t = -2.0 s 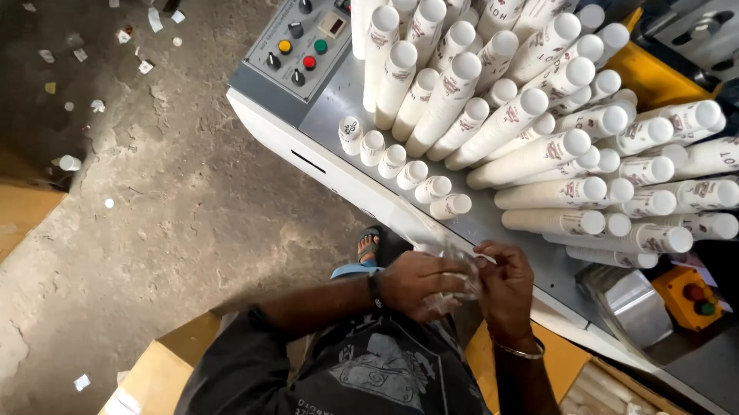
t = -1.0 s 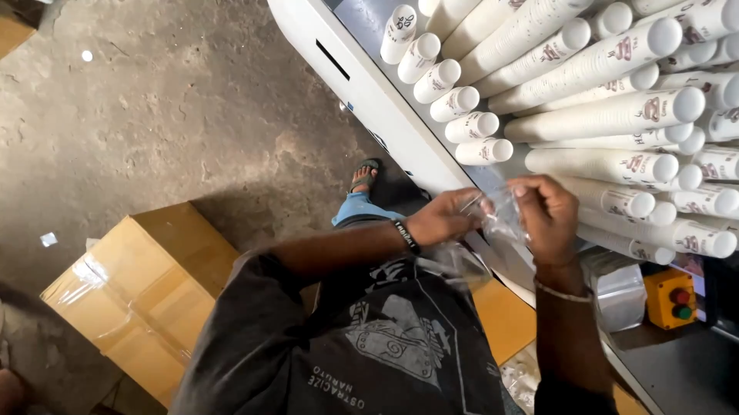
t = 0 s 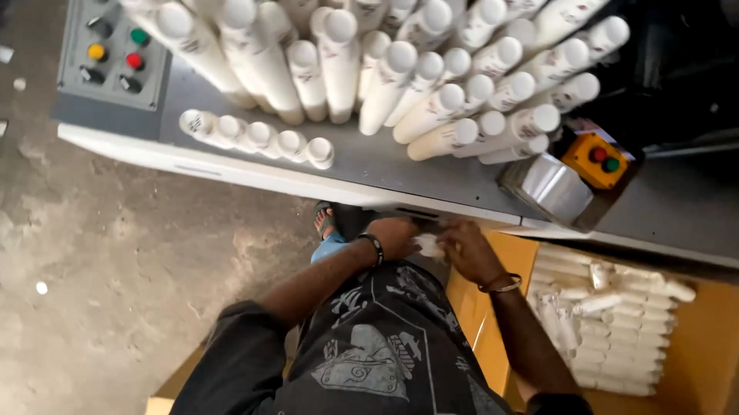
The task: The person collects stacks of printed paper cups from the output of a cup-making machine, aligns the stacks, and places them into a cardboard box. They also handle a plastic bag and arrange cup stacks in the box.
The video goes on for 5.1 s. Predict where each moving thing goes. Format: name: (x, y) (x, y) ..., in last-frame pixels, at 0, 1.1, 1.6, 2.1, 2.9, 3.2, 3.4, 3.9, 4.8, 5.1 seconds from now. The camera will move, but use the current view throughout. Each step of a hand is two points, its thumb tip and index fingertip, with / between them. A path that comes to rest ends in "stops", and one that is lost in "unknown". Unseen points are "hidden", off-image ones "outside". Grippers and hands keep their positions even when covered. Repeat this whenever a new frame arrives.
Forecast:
short paper cup stack: (319, 152) (319, 152) (319, 152) (319, 152) (319, 152) (319, 152) (319, 152) (319, 152) (410, 276) (434, 276)
clear plastic bag: hidden (465, 245) (458, 244) (434, 224) (380, 244) (358, 275) (347, 305) (336, 255) (410, 270) (390, 256)
left hand: (418, 247)/(414, 238) (471, 266)/(474, 225) (434, 256)/(449, 207) (388, 235)/(406, 215) (379, 251)/(372, 228) (365, 274)/(362, 268) (356, 302)/(349, 298) (316, 245)/(316, 246) (388, 253)/(395, 246) (398, 246)/(397, 240)
right hand: (441, 246)/(439, 243) (537, 289)/(538, 275) (480, 237)/(474, 233) (475, 215)/(476, 215) (403, 237)/(407, 236) (377, 269)/(370, 264) (373, 308)/(373, 299) (335, 207)/(333, 211) (408, 233)/(408, 234) (402, 263)/(399, 257)

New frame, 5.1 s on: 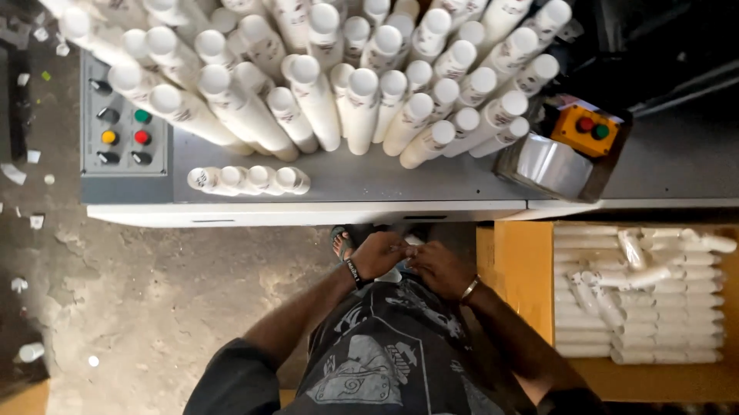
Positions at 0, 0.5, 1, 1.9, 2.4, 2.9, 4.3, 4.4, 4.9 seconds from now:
short paper cup stack: (451, 274) (493, 266) hidden hidden hidden hidden hidden hidden hidden
short paper cup stack: (293, 180) (293, 180) (293, 180) (293, 180) (293, 180) (293, 180) (516, 249) (552, 269) hidden
clear plastic bag: (404, 263) (492, 266) hidden hidden hidden hidden hidden hidden hidden
clear plastic bag: hidden hidden (499, 276) (421, 222) (303, 307) (295, 246) (510, 249) (546, 269) hidden
left hand: (410, 252)/(409, 247) (473, 287)/(478, 258) (498, 266)/(511, 241) (410, 243)/(408, 227) (318, 284)/(316, 288) (286, 246)/(290, 235) (508, 272)/(512, 233) (524, 274)/(543, 240) (559, 191)/(570, 189)
right hand: (416, 267)/(413, 263) (507, 258)/(507, 252) (567, 287)/(578, 268) (428, 246)/(435, 247) (339, 296)/(341, 289) (284, 203)/(286, 208) (518, 249)/(525, 242) (557, 267)/(562, 263) (612, 215)/(615, 196)

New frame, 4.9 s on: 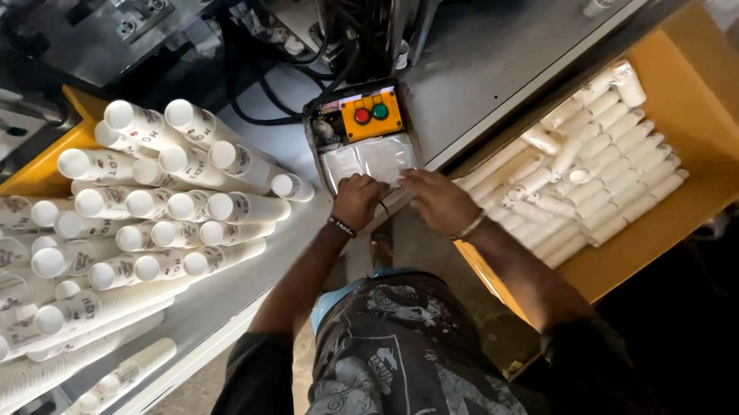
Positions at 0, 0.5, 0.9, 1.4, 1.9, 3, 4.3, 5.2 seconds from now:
short paper cup stack: (144, 361) (144, 361) (144, 361) (144, 361) (144, 361) (282, 326) hidden hidden
clear plastic bag: (375, 165) (388, 169) (378, 214) (258, 379) outside (297, 315) hidden hidden
clear plastic bag: hidden hidden hidden hidden hidden hidden (391, 215) outside
left hand: (378, 194)/(386, 186) (380, 185)/(381, 165) (384, 275)/(368, 228) (223, 404)/(232, 388) outside (297, 333)/(276, 304) (387, 264)/(378, 222) outside
right hand: (415, 202)/(405, 184) (383, 190)/(398, 194) (398, 250)/(395, 247) (248, 382)/(245, 380) outside (302, 320)/(295, 316) (421, 217)/(421, 216) outside

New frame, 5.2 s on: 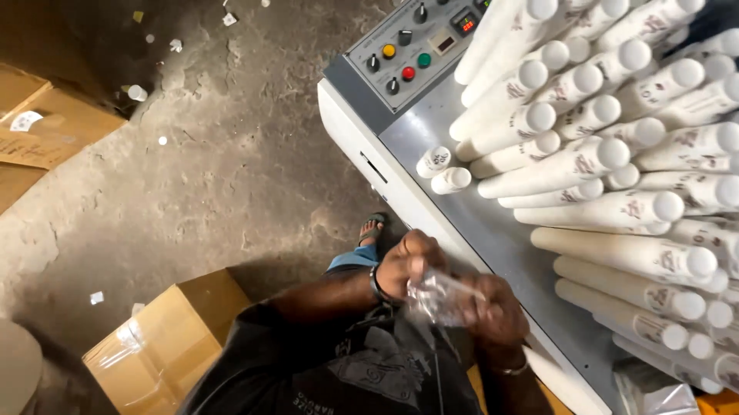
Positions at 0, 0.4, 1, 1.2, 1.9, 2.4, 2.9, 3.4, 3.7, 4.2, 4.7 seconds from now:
short paper cup stack: (451, 180) (433, 195) (515, 330) (540, 365) hidden hidden hidden hidden hidden hidden hidden
clear plastic bag: (436, 300) (415, 198) (517, 331) (544, 367) hidden hidden hidden hidden hidden hidden hidden
long paper cup stack: (667, 363) (667, 363) (667, 363) (667, 363) (667, 363) outside outside (479, 301) (418, 235) (356, 221) (365, 230)
left hand: (422, 264)/(414, 277) (428, 213)/(427, 196) (499, 330)/(501, 322) (537, 376)/(545, 362) outside/(565, 403) (556, 373)/(572, 347) (561, 357)/(585, 325) (413, 324)/(433, 303) (395, 258)/(422, 241) (377, 223)/(395, 199) (357, 255)/(387, 223)
right hand: (477, 300)/(464, 303) (449, 185)/(444, 183) (526, 349)/(530, 338) (562, 390)/(570, 381) (674, 395)/(733, 402) outside outside (502, 305)/(524, 289) (442, 235)/(469, 215) (417, 198)/(444, 191) (364, 236)/(392, 217)

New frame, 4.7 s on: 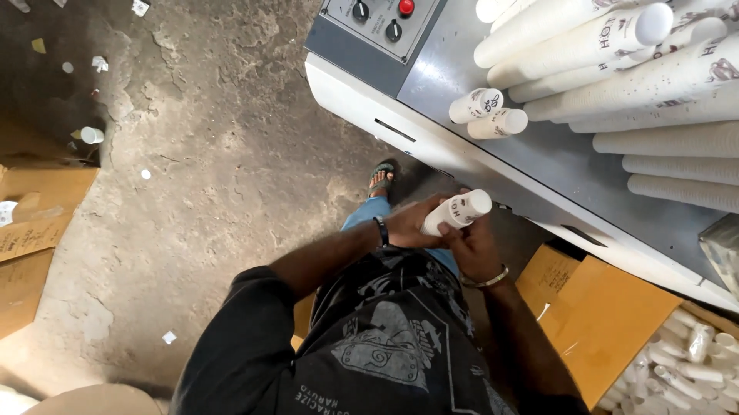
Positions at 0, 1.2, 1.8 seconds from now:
long paper cup stack: (448, 217) (465, 208) (500, 211)
short paper cup stack: (466, 207) (524, 139) (524, 139)
left hand: (448, 244)/(460, 197) (468, 228)/(470, 196) (499, 228)/(508, 182)
right hand: (449, 223)/(470, 191) (525, 166)/(554, 154) (565, 183)/(596, 168)

